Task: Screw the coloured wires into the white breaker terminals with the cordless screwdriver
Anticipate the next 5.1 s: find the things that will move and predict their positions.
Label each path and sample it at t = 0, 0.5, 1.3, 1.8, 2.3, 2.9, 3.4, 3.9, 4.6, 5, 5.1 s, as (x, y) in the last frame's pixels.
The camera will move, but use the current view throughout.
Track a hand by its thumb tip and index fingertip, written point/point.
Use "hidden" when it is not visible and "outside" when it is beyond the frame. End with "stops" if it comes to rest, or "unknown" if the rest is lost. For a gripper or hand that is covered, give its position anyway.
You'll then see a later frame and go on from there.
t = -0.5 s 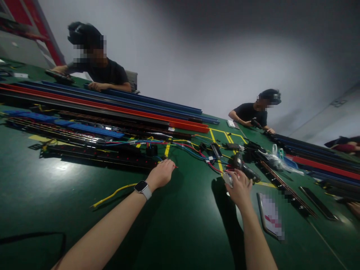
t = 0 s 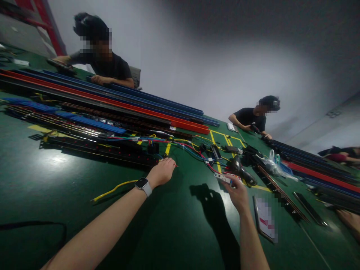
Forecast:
white circuit breaker: (224, 178) (196, 171) (180, 167) (183, 168) stops
black cordless screwdriver: (239, 169) (239, 169) (239, 169) (239, 169) (237, 166) (221, 183) (199, 208) (194, 204) (192, 206) stops
left hand: (174, 166)/(175, 167) (176, 167)/(175, 167) (179, 171)/(179, 163) (179, 170)/(177, 168) (178, 170)/(178, 168) (182, 171)/(181, 164) (179, 169)/(179, 167) stops
right hand: (224, 180)/(225, 176) (197, 173)/(196, 166) (183, 169)/(177, 165) (243, 173)/(243, 162) (239, 169)/(242, 162) unknown

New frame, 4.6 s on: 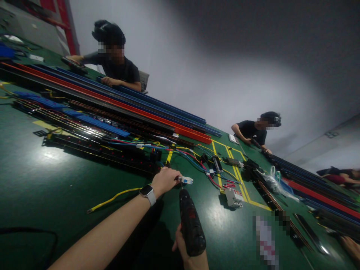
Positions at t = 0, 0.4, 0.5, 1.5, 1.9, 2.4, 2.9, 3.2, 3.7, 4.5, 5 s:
right hand: (177, 227)/(178, 226) (178, 225)/(178, 227) (178, 227)/(178, 226) (179, 224)/(180, 226) (178, 225)/(181, 227) (180, 225)/(180, 233) (181, 224)/(180, 228) (180, 224)/(181, 229) (179, 224)/(181, 225) (181, 224)/(180, 231) (181, 225)/(179, 230)

